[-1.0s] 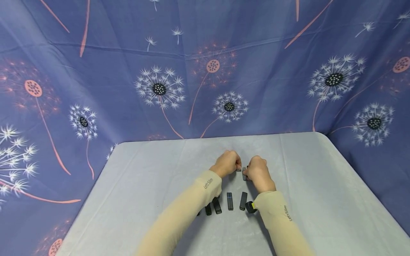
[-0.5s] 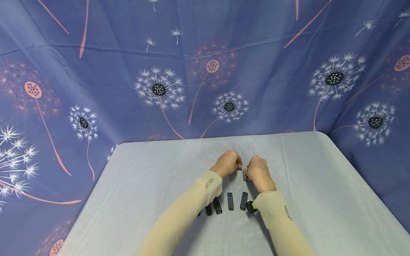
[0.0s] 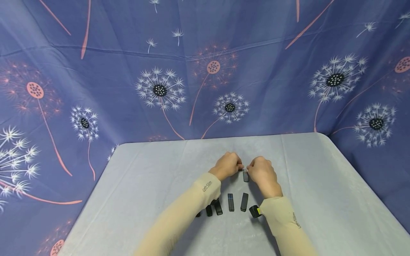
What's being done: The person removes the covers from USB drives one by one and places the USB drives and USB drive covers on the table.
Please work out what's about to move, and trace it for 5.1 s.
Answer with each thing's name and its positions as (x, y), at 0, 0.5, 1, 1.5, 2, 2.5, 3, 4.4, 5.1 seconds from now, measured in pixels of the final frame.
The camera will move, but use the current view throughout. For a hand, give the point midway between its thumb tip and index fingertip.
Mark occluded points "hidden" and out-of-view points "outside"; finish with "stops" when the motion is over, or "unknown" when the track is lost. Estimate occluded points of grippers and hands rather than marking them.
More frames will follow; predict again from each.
left hand: (247, 167) (242, 166) (234, 179) (222, 189) (213, 195) (205, 194) (211, 202) (206, 204) (207, 197)
right hand: (254, 171) (252, 165) (243, 178) (243, 188) (246, 190) (249, 193) (254, 199) (246, 206) (248, 200)

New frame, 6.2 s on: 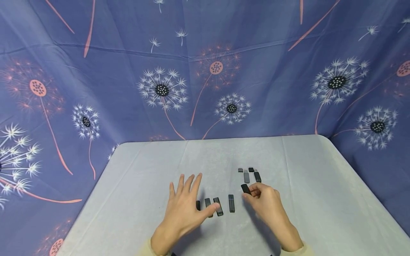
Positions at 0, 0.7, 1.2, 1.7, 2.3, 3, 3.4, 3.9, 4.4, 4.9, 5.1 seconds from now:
black USB drive: (248, 192) (244, 189) (235, 188) (229, 186) (229, 189) (235, 194) (234, 196) (232, 199) (230, 200) stops
black USB cap: (244, 186) (239, 183) (229, 183) (222, 182) (221, 185) (227, 191) (225, 194) (221, 196) (218, 195) stops
left hand: (213, 190) (208, 183) (218, 181) (224, 182) (230, 188) (235, 195) (234, 196) (231, 201) (229, 201) (227, 198) (226, 197)
right hand: (250, 196) (245, 192) (235, 191) (230, 191) (229, 194) (232, 198) (231, 201) (227, 203) (224, 203) (222, 200) (221, 200)

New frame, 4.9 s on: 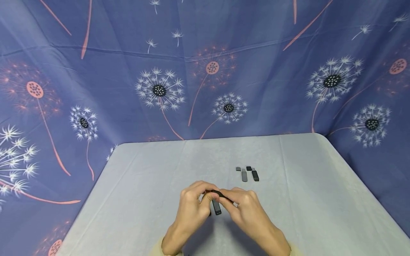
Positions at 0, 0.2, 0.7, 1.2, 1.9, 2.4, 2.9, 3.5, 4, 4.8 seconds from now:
black USB drive: (226, 198) (225, 199) (226, 196) (245, 199) (246, 192) (248, 176) (246, 159) (245, 157) (241, 159) (235, 167)
black USB cap: (214, 191) (213, 192) (213, 188) (177, 167) (204, 180) (205, 168) (214, 155) (218, 155) (220, 157) (223, 164)
left hand: (224, 196) (223, 195) (224, 191) (186, 169) (209, 182) (211, 169) (219, 153) (223, 152) (227, 156) (229, 163)
right hand: (219, 198) (218, 198) (218, 195) (240, 202) (248, 195) (251, 178) (250, 160) (249, 154) (245, 157) (239, 166)

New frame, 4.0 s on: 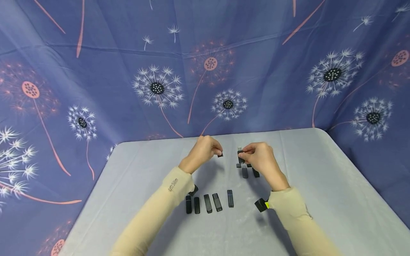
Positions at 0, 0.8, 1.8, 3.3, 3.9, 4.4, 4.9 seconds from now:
black USB drive: (241, 156) (235, 165) (232, 173) stops
black USB cap: (220, 154) (223, 161) (223, 168) stops
left hand: (227, 153) (229, 160) (231, 168) (231, 167) (230, 167) (230, 167) (233, 160)
right hand: (245, 154) (239, 163) (236, 173) (238, 173) (251, 161) (251, 165) (238, 166)

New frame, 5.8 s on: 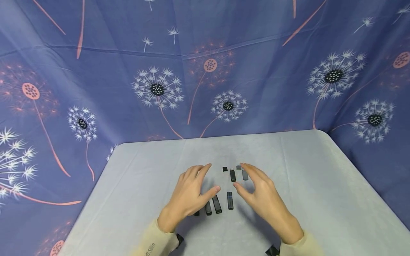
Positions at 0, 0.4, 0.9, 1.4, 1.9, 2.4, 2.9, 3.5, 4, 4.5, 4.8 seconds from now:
black USB drive with blue band: (230, 202) (230, 202) (230, 202) (230, 202) (230, 202) (230, 202) (229, 201) (228, 201) (232, 199) (234, 194) (230, 196)
left hand: (219, 176) (217, 188) (213, 199) (213, 206) (216, 212) (219, 212) (221, 210) (221, 208) (218, 202) (219, 197) (221, 197)
right hand: (242, 175) (237, 183) (232, 197) (232, 206) (233, 209) (234, 205) (233, 204) (233, 205) (235, 204) (235, 198) (231, 199)

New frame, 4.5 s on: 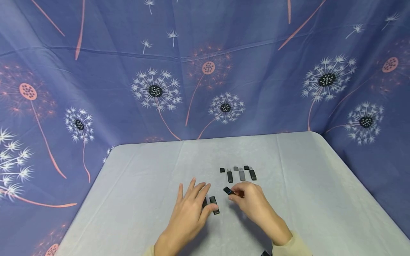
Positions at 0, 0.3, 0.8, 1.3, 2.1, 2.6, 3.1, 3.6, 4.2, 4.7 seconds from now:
black USB drive with blue band: (232, 193) (228, 196) (225, 201) (225, 203) (224, 203) (225, 205) (238, 201) (234, 197) (229, 186) (231, 178)
black USB cap: (226, 189) (222, 191) (217, 199) (216, 201) (215, 201) (212, 198) (205, 192) (199, 186) (202, 181) (210, 178)
left hand: (217, 197) (219, 197) (225, 201) (226, 204) (224, 206) (222, 202) unknown
right hand: (233, 198) (229, 199) (222, 206) (222, 208) (218, 208) (219, 212) (234, 207) (232, 199) (229, 189) (233, 178)

